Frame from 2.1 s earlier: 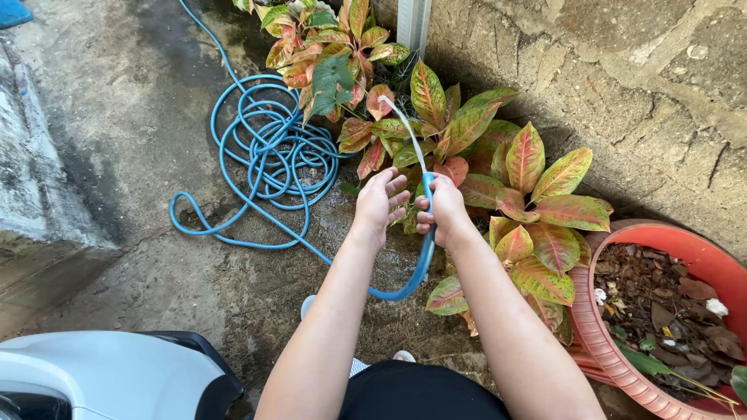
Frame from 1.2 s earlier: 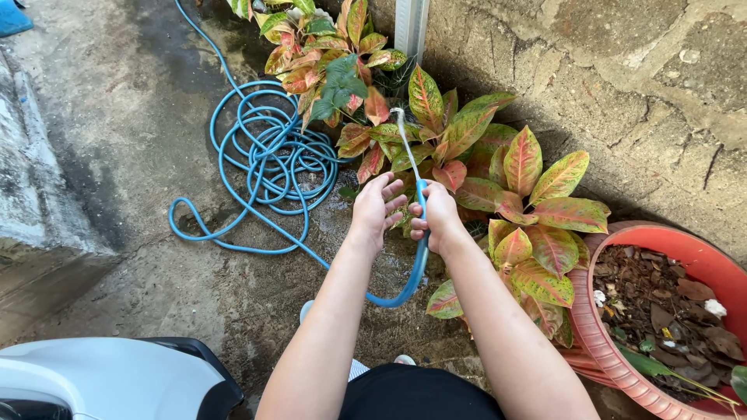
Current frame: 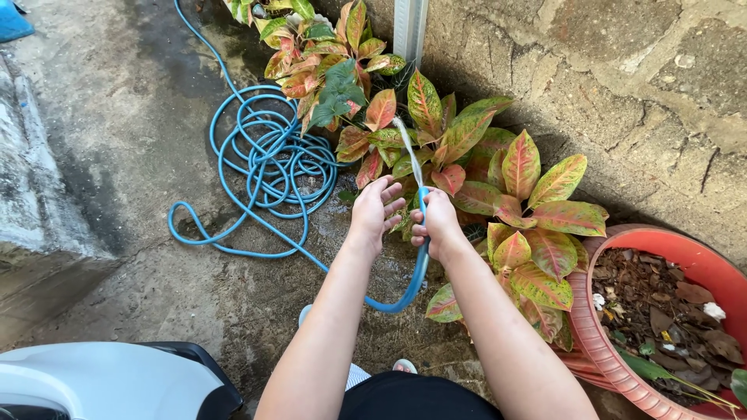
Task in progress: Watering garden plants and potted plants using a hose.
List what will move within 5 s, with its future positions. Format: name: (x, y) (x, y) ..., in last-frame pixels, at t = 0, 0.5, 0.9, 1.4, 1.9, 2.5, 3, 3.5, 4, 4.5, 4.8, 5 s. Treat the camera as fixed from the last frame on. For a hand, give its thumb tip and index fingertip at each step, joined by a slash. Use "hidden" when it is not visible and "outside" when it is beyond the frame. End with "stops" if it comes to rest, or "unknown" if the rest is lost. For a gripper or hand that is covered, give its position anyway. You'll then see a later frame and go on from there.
blue garden hose: (420, 266) (419, 266) (416, 263) (411, 252) (412, 248) (410, 246) (411, 249) (404, 257) (401, 246) (404, 249) (400, 253) (394, 258)
left hand: (381, 179)/(390, 177) (380, 180)/(388, 177) (391, 179)/(394, 176) (411, 173)/(414, 174) (409, 173)/(415, 168) (424, 169)/(414, 161) (419, 179)/(404, 168) (405, 183)/(394, 183) (399, 174)/(383, 169) (414, 174)/(401, 164) (410, 180)/(397, 172) (399, 185)/(388, 177)
right hand: (429, 198)/(421, 190) (427, 197)/(419, 189) (425, 193)/(417, 186) (418, 175)/(410, 171) (419, 170)/(413, 164) (419, 164)/(411, 170) (416, 171)/(407, 183) (405, 177)/(394, 189) (407, 169)/(389, 200) (417, 169)/(400, 183) (414, 176)/(394, 193) (413, 179)/(425, 185)

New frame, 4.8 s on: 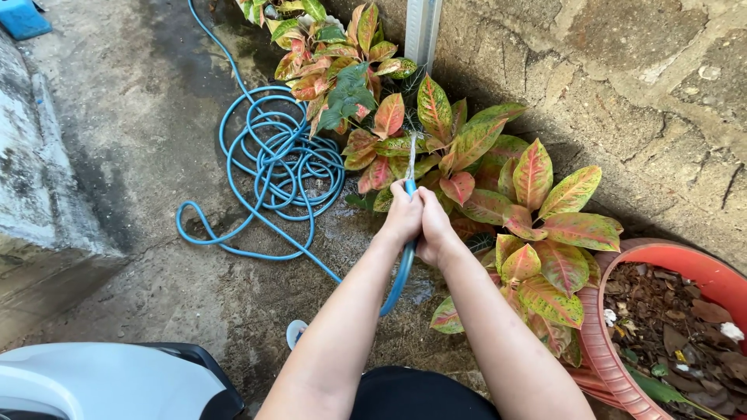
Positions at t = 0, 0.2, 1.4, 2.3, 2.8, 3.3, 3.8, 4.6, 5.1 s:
blue garden hose: (405, 264) (399, 267) (378, 266) (350, 254) (351, 250) (350, 246) (346, 240) (348, 240) (345, 252)
left hand: (417, 189)/(405, 180) (406, 193)/(395, 185) (389, 196)/(381, 189) (370, 184)/(363, 178) (363, 180)/(357, 176) (360, 173)/(354, 169) (356, 166)/(353, 163) (359, 164)/(355, 161) (361, 182)/(358, 176)
right hand: (421, 186)/(401, 202) (421, 189)/(433, 195) (434, 192)/(424, 195) (416, 169)/(407, 167) (407, 170)/(396, 169) (416, 139)/(391, 141) (417, 123)/(391, 129) (385, 132)/(377, 141) (413, 162)/(402, 159)

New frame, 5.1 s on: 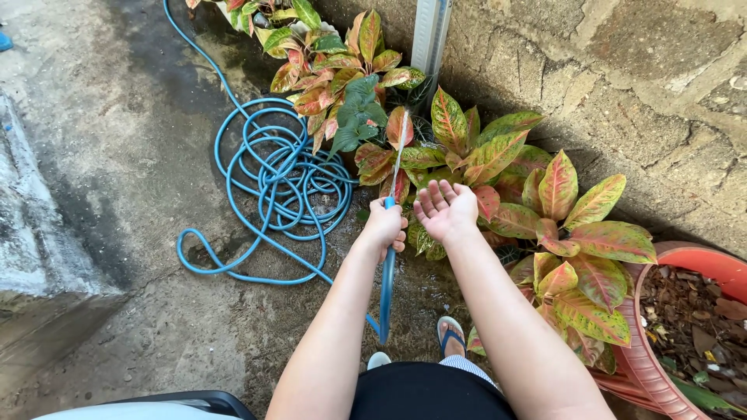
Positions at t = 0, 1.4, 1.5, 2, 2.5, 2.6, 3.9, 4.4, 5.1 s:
blue garden hose: (386, 285) (387, 284) (387, 284) (394, 276) stops
left hand: (398, 208)/(392, 201) (399, 210)/(389, 202) (399, 209)/(390, 201) (394, 194)/(388, 191) (394, 189)/(387, 187) (395, 189)/(388, 187) (396, 192)/(389, 188) (396, 191)/(390, 191) (389, 187)/(389, 187)
right hand: (454, 185)/(441, 182) (471, 187)/(449, 183) (472, 188)/(449, 182) (472, 187)/(449, 182) (469, 181)/(444, 180) (468, 181)/(445, 180) (459, 182)/(442, 182) stops

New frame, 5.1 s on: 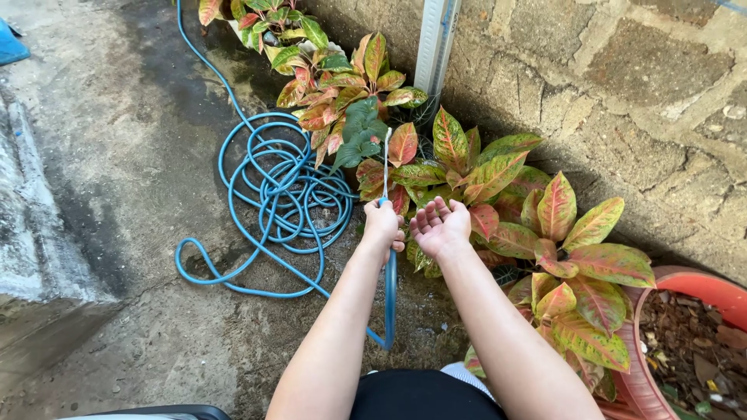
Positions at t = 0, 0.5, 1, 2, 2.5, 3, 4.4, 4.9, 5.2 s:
blue garden hose: (390, 287) (404, 279) (430, 272) (434, 273) stops
left hand: (386, 202)/(385, 202) (398, 195)/(397, 196) (421, 196)/(420, 196) (424, 199)/(423, 199) (421, 202)/(421, 203) (423, 202)/(424, 203) stops
right hand: (451, 201)/(438, 200) (460, 193)/(448, 192) (478, 189)/(467, 189) (478, 190)/(468, 190) (477, 192)/(467, 193) (480, 188)/(467, 190) (493, 182)/(457, 182) (469, 184)/(465, 185) (469, 186)/(465, 185)

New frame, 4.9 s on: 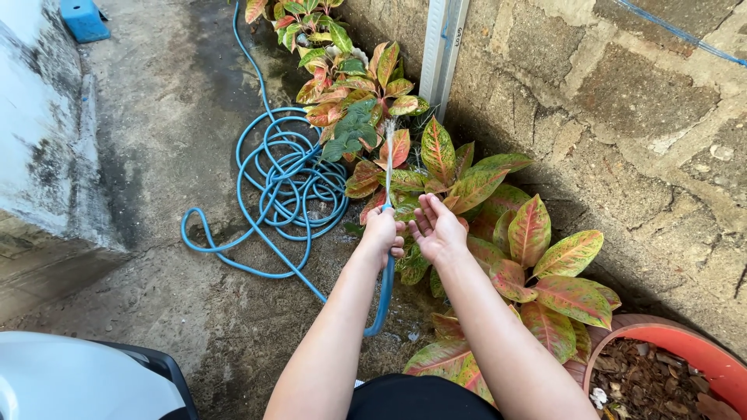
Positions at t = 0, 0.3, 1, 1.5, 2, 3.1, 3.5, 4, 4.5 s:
blue garden hose: (386, 282) (386, 283) (386, 281) (385, 282) (387, 286) (388, 283) (388, 281) (373, 249) (347, 238)
left hand: (388, 208)/(391, 210) (389, 208)/(390, 209) (388, 206)/(391, 208) (389, 209)/(390, 209) (389, 211)/(392, 214) (387, 205)/(391, 211) (385, 202)/(389, 206) (368, 166)/(371, 169) (342, 152)/(347, 154)
right hand: (433, 196)/(429, 196) (433, 198)/(431, 196) (425, 225)/(440, 205) (426, 216)/(435, 193) (443, 195)/(414, 192) (426, 199)/(406, 201) (408, 200)/(394, 203) (414, 150)/(391, 152) (387, 128)/(367, 132)

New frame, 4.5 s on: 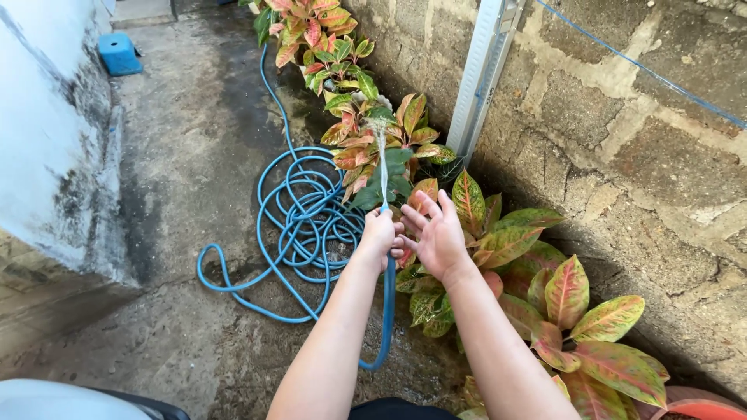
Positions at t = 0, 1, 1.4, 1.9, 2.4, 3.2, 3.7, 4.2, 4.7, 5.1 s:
blue garden hose: (389, 301) (365, 344) (369, 347) (417, 369) (451, 413) outside outside outside stops
left hand: (388, 210)/(391, 211) (380, 264)/(384, 269) (384, 268)/(388, 273) (421, 286)/(425, 290) (450, 321)/(458, 339) (465, 362)/(472, 373) (462, 362)/(467, 371) stops
right hand: (445, 193)/(417, 192) (428, 251)/(410, 245) (435, 255)/(417, 249) (469, 282)/(447, 277) (495, 334)/(470, 327) (520, 380)/(487, 367) (517, 379)/(484, 367) (523, 379)/(490, 361) (533, 385)/(500, 366) (528, 381)/(494, 362)

